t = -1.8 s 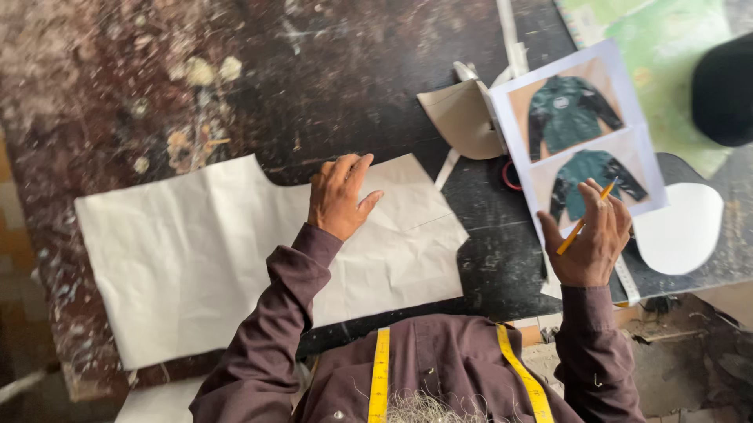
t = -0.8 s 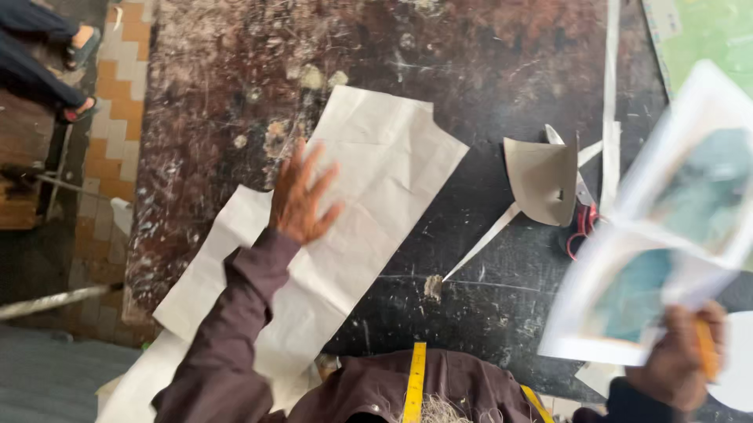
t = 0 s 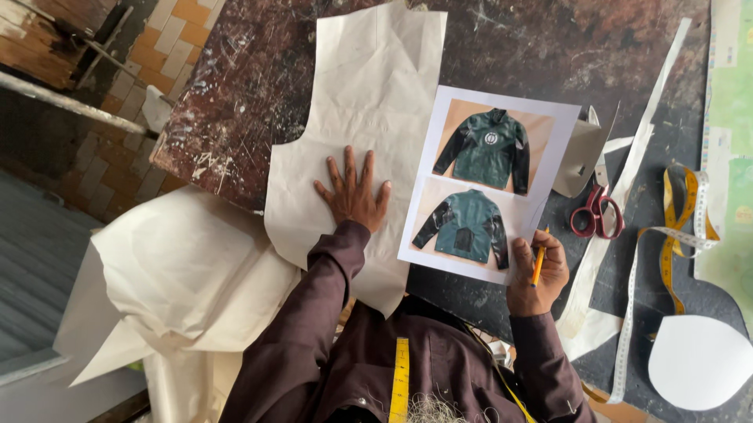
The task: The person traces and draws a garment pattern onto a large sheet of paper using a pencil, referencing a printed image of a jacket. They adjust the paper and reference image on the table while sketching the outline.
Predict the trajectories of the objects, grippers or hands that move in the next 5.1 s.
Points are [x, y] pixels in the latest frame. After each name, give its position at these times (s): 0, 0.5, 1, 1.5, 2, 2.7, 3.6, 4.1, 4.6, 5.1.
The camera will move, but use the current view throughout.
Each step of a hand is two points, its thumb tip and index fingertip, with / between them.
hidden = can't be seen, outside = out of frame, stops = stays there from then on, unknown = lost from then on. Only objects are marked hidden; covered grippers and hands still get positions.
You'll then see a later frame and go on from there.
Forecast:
cream paper pattern piece: [359, 147] [358, 159] [371, 167] [360, 133] [360, 121] [428, 97] stops
printed jacket picture: [485, 184] [483, 211] [483, 213] [520, 180] [518, 160] [518, 138] [521, 134] [513, 134] stops
yellow pencil: [539, 261] [541, 286] [540, 285] [567, 255] [559, 236] [560, 208] [564, 196] [559, 193] stops
left hand: [387, 186]/[368, 153] [393, 308]/[398, 249] [387, 295]/[413, 290] [429, 228]/[437, 200] [420, 219]/[430, 178] [400, 113]/[393, 77] [390, 115]/[388, 103] [378, 90]/[380, 78] [397, 44]/[398, 17] [393, 43]/[395, 13]
right hand: [520, 242]/[532, 236] [521, 266]/[533, 260] [519, 268]/[532, 262] [546, 232]/[559, 227] [543, 215]/[556, 210] [543, 187]/[557, 183] [546, 177]/[560, 177] [541, 175]/[556, 174] [541, 179]/[556, 175] [541, 171]/[556, 170]

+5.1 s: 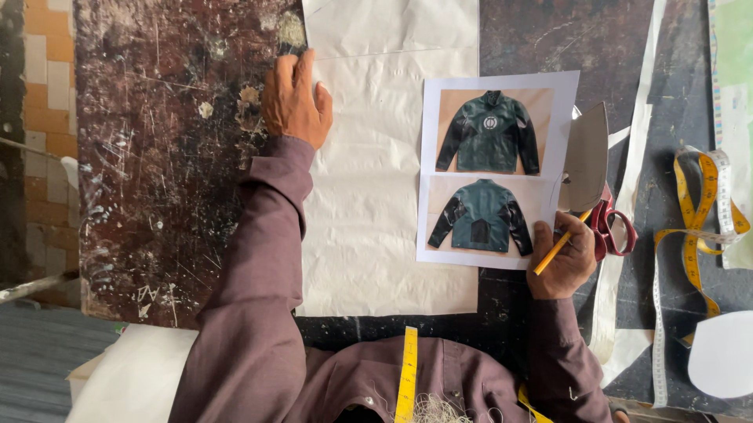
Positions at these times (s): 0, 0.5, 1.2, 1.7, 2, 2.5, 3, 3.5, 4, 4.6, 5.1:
yellow pencil: [560, 244] [561, 243] [554, 240] [562, 243] [563, 245] [560, 245] [563, 253] [564, 251] [565, 251] [570, 254] [439, 132]
left hand: [318, 85]/[307, 48] [320, 86]/[310, 49] [313, 88]/[300, 52] [317, 84]/[312, 44] [312, 64]/[313, 48] [315, 63]/[310, 50] [321, 72]/[316, 56] [317, 69]/[318, 55] [318, 68]/[318, 56] [318, 81]/[318, 58] [309, 83]/[310, 57]
right hand: [539, 221]/[557, 217] [540, 221]/[559, 217] [533, 220]/[548, 220] [543, 220]/[559, 220] [543, 223]/[561, 219] [539, 224]/[557, 225] [543, 236]/[556, 237] [543, 234]/[555, 236] [546, 233]/[560, 231] [556, 235]/[570, 229] [411, 130]/[409, 128]

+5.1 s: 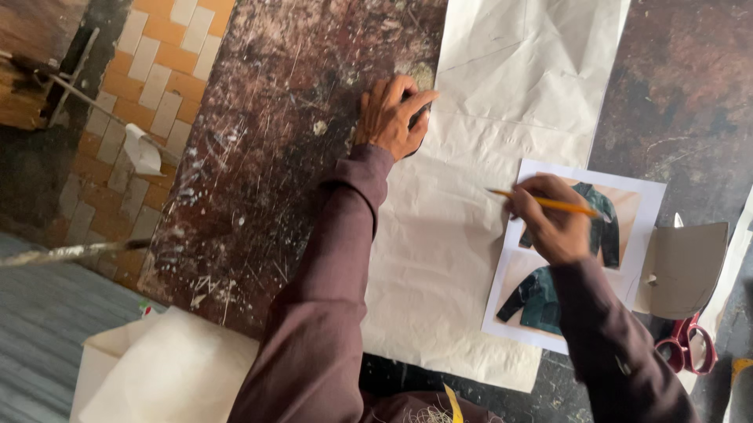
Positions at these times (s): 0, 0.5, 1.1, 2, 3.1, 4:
yellow pencil: [547, 203] [495, 112] [491, 103] [499, 116] outside [742, 329]
left hand: [422, 119]/[433, 97] [424, 116]/[435, 85] [427, 111]/[441, 76] [431, 314]/[431, 270] [509, 370]/[513, 372] outside
right hand: [520, 193]/[515, 190] [470, 127]/[467, 120] [464, 116]/[461, 109] [468, 115]/[464, 109] [549, 334]/[535, 324] [724, 244]/[729, 228]

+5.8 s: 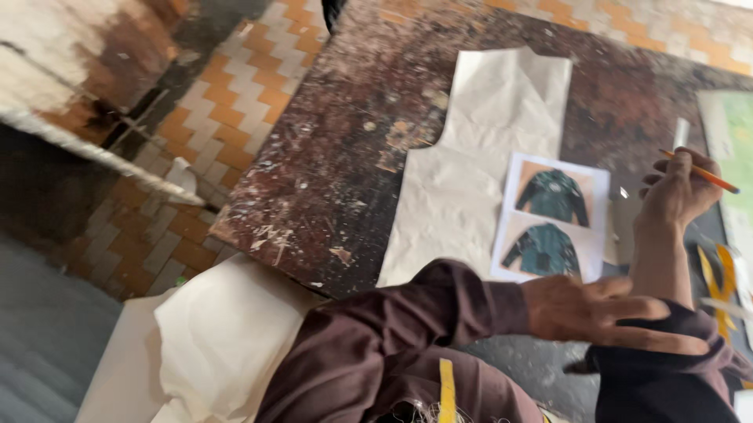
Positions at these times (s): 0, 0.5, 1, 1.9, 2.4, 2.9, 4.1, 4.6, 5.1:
yellow pencil: [701, 173] hidden hidden [549, 173] stops
right hand: [686, 156]/[685, 156] [511, 114]/[509, 114] [497, 203]/[497, 202] [457, 262]/[445, 259] [432, 262]/[461, 192] [413, 250]/[417, 234] [456, 339]/[388, 307] [434, 308]/[419, 276] [422, 375]/[361, 314]

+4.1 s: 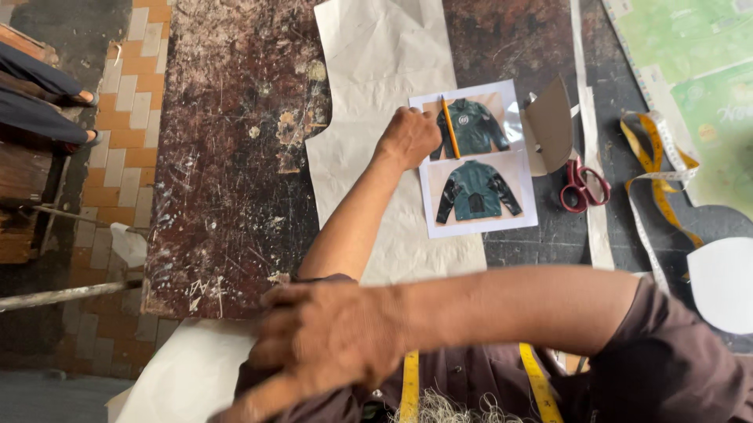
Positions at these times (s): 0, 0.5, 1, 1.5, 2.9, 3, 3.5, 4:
printed jacket picture: [472, 159] [472, 159] [472, 159] [472, 159] [472, 159] [472, 159] [455, 160] [465, 149]
yellow pencil: [449, 127] [449, 127] [449, 127] [449, 127] [462, 107] [484, 107] [506, 159] [461, 266]
left hand: [419, 135]/[419, 137] [352, 128]/[351, 131] [418, 164]/[417, 165] [276, 168]/[262, 159] [320, 220]/[304, 202] [321, 220]/[305, 203] [324, 223]/[310, 204] [330, 231]/[314, 212]
right hand: [350, 388]/[242, 404] [304, 375]/[262, 361] outside/[228, 413] [310, 345]/[309, 326] [456, 122]/[460, 111] [485, 106]/[487, 109] [510, 160]/[509, 159] [460, 268]/[454, 270]

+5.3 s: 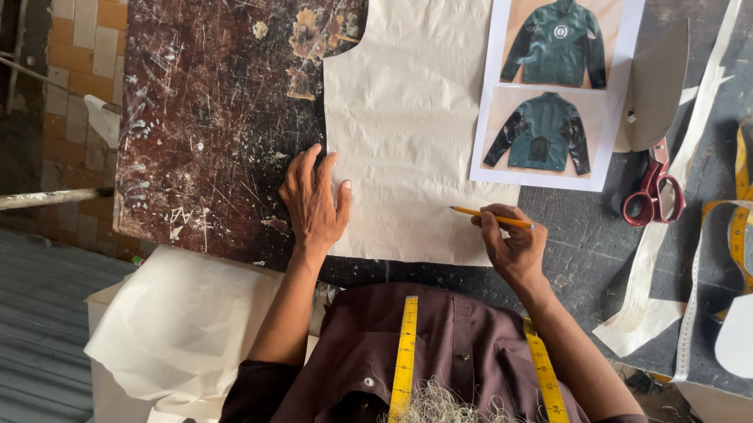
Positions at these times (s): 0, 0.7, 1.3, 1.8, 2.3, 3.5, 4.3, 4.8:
cream paper pattern piece: [424, 71] [424, 71] [424, 71] [424, 71] [424, 71] [424, 71] [432, 59] [395, 53]
yellow pencil: [492, 217] [469, 147] outside outside outside [484, 174] [552, 194] [549, 193]
left hand: [346, 183]/[332, 155] [339, 186]/[325, 160] [329, 101]/[321, 72] [330, 100]/[323, 74] [333, 102]/[323, 69] [339, 102]/[326, 69] [372, 96]/[335, 47] [325, 68]/[309, 75]
right hand: [486, 212]/[484, 208] [468, 146]/[465, 145] outside outside outside/[429, 5] [480, 170]/[480, 168] [517, 211]/[535, 187] [519, 210]/[534, 183]

